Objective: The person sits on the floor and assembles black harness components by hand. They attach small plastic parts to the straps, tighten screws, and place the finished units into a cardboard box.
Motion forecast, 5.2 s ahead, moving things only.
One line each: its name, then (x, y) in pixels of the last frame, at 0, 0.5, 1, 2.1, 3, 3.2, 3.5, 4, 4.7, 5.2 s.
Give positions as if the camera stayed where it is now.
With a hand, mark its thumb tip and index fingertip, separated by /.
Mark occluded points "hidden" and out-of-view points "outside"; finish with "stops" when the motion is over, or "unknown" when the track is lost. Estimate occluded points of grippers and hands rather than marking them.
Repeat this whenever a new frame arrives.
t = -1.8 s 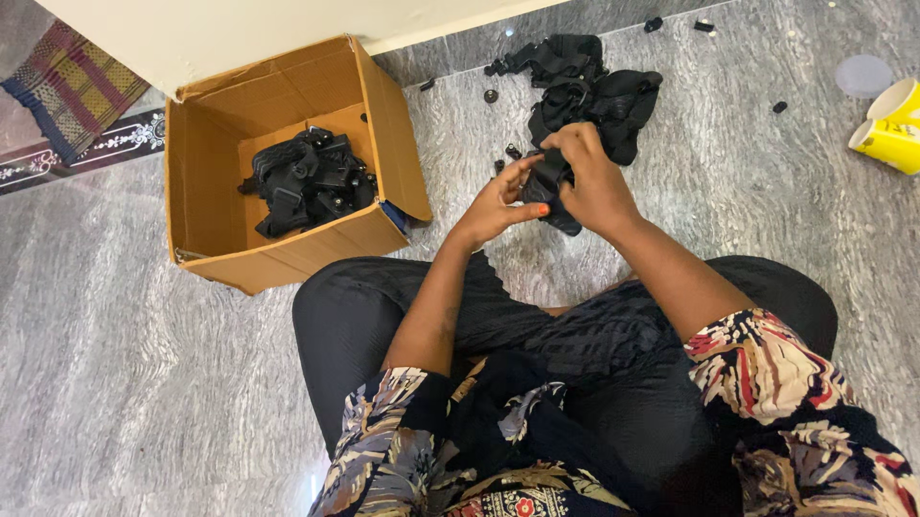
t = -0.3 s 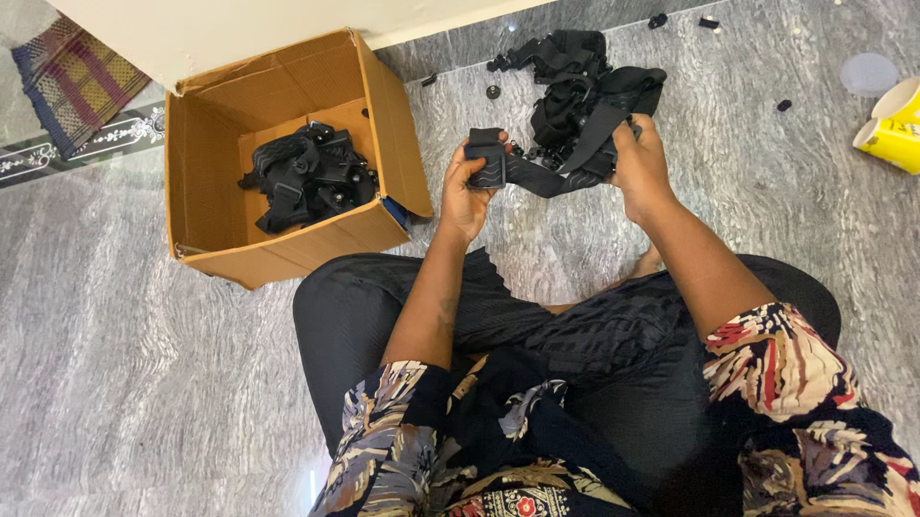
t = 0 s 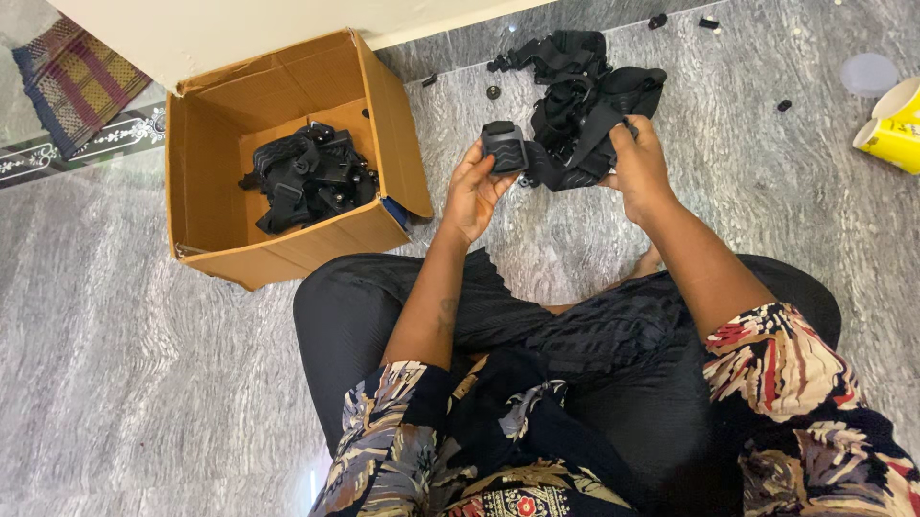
black strap harness with plastic mount: (553, 162) (554, 162) (554, 162) (557, 173) (560, 199) (560, 200) (560, 209) (559, 199) (566, 205) (568, 205)
left hand: (490, 156)/(499, 130) (487, 149)/(493, 139) (487, 152)/(490, 140) (500, 157)/(507, 147) (506, 162)/(526, 173) (510, 164)/(529, 169) (512, 162)/(532, 153) (524, 169)/(522, 152) (539, 177)/(539, 163) (538, 178)/(540, 166)
right hand: (614, 126)/(609, 120) (602, 134)/(599, 128) (596, 138)/(595, 129) (584, 166)/(564, 138) (551, 174)/(550, 168) (547, 176)/(545, 170) (548, 188)/(547, 177) (565, 164)/(563, 174) stops

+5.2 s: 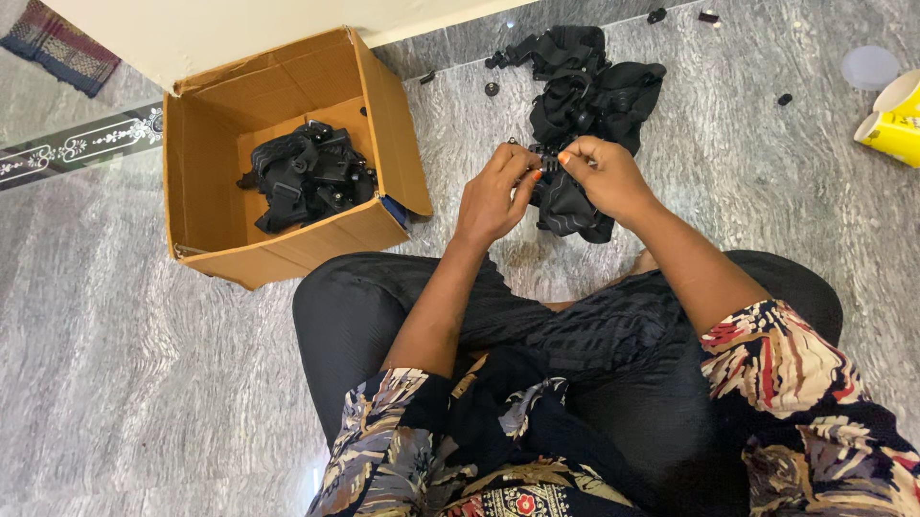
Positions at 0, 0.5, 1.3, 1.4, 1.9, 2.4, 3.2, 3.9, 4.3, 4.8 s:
black strap harness with plastic mount: (566, 201) (565, 198) (518, 151) (456, 126) (326, 156) stops
small black plastic mount adapter: hidden hidden hidden (491, 184) (491, 184) (488, 191) (514, 214) (547, 196) (542, 185) (542, 183)
left hand: (535, 175)/(537, 162) (544, 181)/(532, 143) (495, 139)/(482, 119) (425, 114)/(402, 99) (471, 140)/(430, 100) (490, 218)/(498, 190) (514, 208)/(513, 192) (539, 197)/(543, 184) (531, 191)/(542, 183) (528, 192)/(536, 177)
right hand: (562, 158)/(565, 167) (563, 155)/(560, 163) (589, 128)/(586, 134) (596, 125)/(590, 129) (589, 132)/(586, 133) (587, 139)/(586, 139) (573, 195)/(579, 178) (549, 207)/(540, 189) (551, 194)/(545, 177) (548, 193)/(543, 173)

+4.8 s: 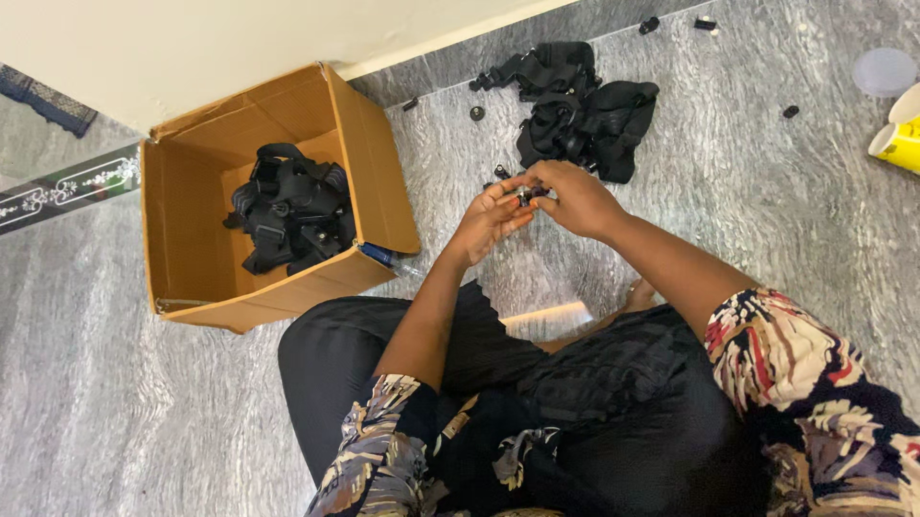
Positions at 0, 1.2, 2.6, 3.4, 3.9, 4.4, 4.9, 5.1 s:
right hand: (536, 204)/(530, 183) (538, 196)/(540, 190) (536, 204)/(530, 184) (538, 206)/(530, 187) (531, 209)/(523, 187) (533, 210)/(532, 192) (536, 210)/(538, 203) (537, 211)/(537, 204)

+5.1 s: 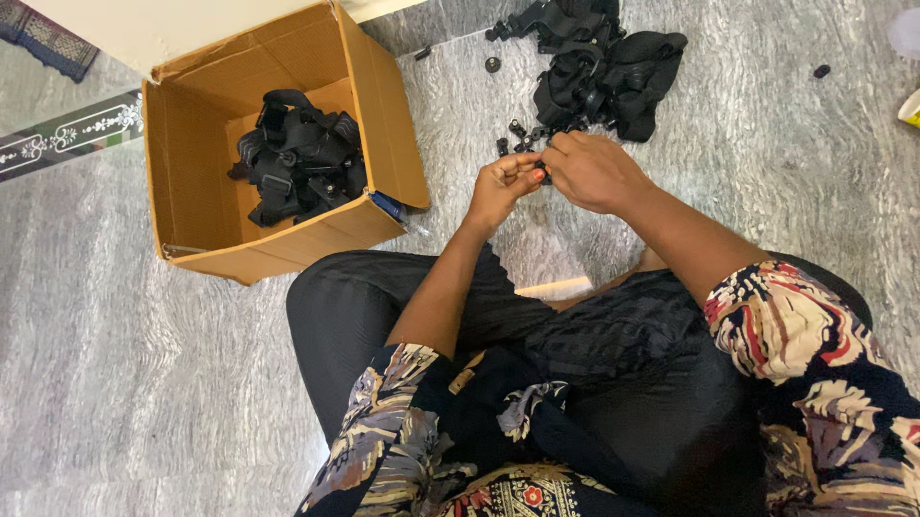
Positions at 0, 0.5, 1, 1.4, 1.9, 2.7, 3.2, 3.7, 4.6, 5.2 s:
small black plastic mount adapter: (543, 171) (546, 153) (542, 155) stops
left hand: (537, 172)/(541, 156) (542, 172)/(539, 140) (531, 159)/(539, 146) (525, 156)/(534, 156) (522, 150)/(530, 149) (525, 151)/(531, 147) stops
right hand: (553, 173)/(553, 166) (558, 151)/(560, 150) (555, 161)/(561, 156) (553, 172)/(558, 161) (552, 167)/(551, 144) (551, 170)/(548, 144) (549, 169)/(545, 140) (551, 161)/(548, 139) (551, 153)/(548, 142) (544, 171)/(542, 147)

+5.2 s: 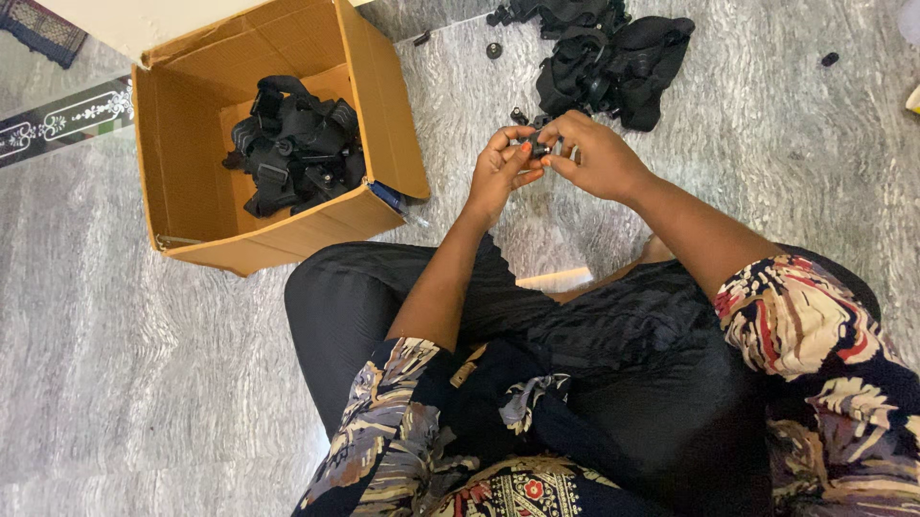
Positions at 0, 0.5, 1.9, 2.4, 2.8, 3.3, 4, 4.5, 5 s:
left hand: (527, 145)/(532, 134) (528, 144)/(536, 131) (530, 148)/(540, 141) (537, 153)/(546, 143) (539, 156)/(545, 143) (539, 155)/(543, 131) (536, 156)/(542, 146) (539, 161)/(550, 159) (534, 153)/(540, 138)
right hand: (545, 165)/(543, 141) (553, 154)/(550, 139) (555, 151)/(559, 141) (555, 156)/(567, 150) (553, 160)/(565, 149) (553, 153)/(565, 151) (554, 160)/(565, 150) (557, 162)/(567, 159) (558, 146)/(560, 139)

